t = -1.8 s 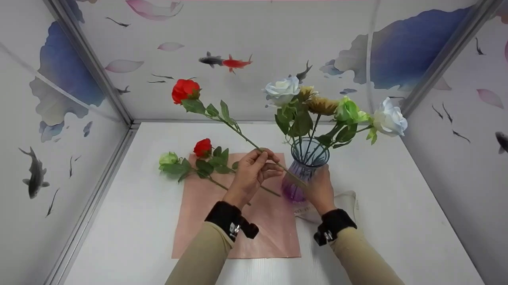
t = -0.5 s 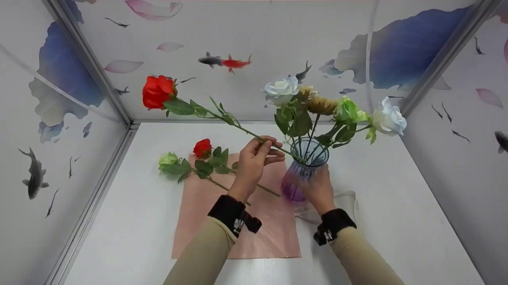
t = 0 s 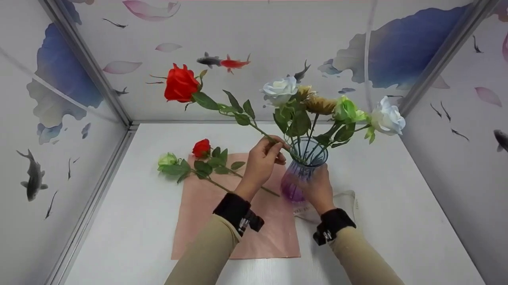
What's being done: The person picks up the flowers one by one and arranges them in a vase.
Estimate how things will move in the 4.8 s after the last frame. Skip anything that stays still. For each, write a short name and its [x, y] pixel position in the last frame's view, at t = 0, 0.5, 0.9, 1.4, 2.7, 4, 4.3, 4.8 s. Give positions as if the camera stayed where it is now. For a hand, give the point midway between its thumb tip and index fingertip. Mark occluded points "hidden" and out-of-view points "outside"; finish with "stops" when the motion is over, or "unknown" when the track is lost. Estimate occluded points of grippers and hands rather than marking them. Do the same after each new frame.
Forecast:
red rose with long stem: [226, 110] [237, 107] [243, 106] [247, 117] [269, 125] [283, 132] [282, 131] [283, 127]
left hand: [286, 145] [290, 144] [291, 143] [285, 142] [293, 145] [301, 154] [297, 159] [295, 156]

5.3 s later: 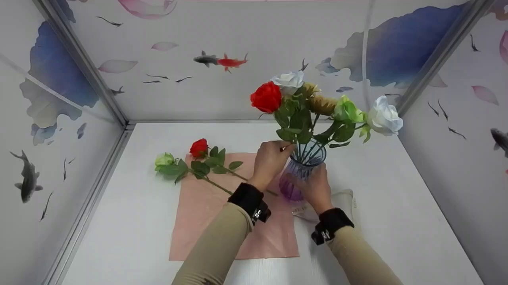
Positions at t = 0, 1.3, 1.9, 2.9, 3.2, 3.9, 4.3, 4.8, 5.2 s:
left hand: [298, 149] [295, 146] [295, 149] [270, 156] [262, 157] [246, 162] [233, 166] [216, 170] [211, 174]

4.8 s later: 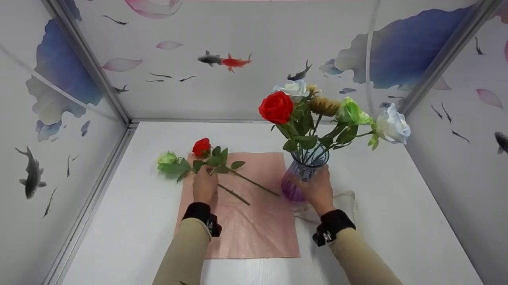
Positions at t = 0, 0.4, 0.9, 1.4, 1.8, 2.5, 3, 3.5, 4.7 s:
light green rose with stem: [196, 171] [196, 171] [196, 172] [193, 179] [191, 179] [197, 169] [201, 158] [200, 144] [225, 132]
left hand: [219, 170] [213, 173] [212, 177] [210, 184] [208, 186] [207, 171] [209, 159] [217, 153] [246, 139]

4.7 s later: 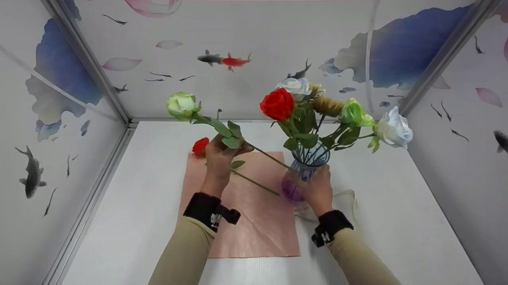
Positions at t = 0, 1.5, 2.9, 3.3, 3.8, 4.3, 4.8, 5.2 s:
light green rose with stem: [225, 131] [230, 126] [270, 126] [274, 128] [276, 127] [278, 129] [280, 131] [278, 126]
left hand: [246, 138] [255, 133] [286, 142] [289, 141] [289, 143] [292, 147] [295, 143] [294, 143]

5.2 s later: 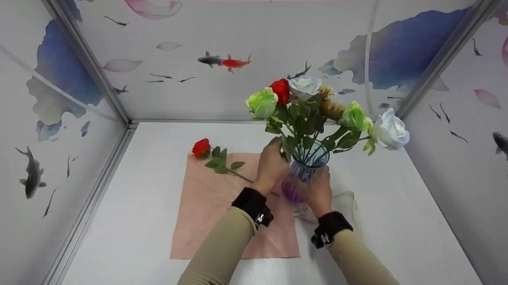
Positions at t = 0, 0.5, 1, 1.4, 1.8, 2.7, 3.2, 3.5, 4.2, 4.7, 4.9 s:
left hand: [295, 144] [294, 142] [294, 146] [294, 145] [296, 150] [265, 158] [249, 161] [242, 166] [241, 173] [245, 178] [245, 179]

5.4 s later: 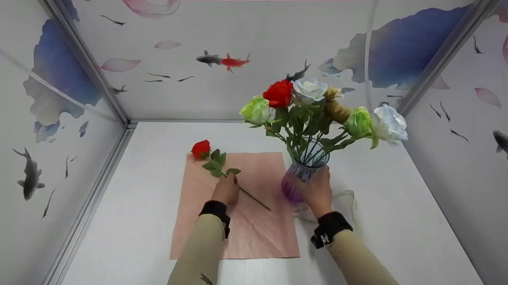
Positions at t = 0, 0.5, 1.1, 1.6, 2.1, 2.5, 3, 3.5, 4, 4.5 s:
red rose with leafy stem: [220, 170] [219, 170] [220, 161] [225, 143] [233, 134] [238, 135] [238, 134] [238, 127] [234, 126] [233, 129]
left hand: [242, 183] [239, 184] [236, 173] [236, 158] [249, 147] [259, 149] [269, 154] [274, 150] [274, 144] [275, 142]

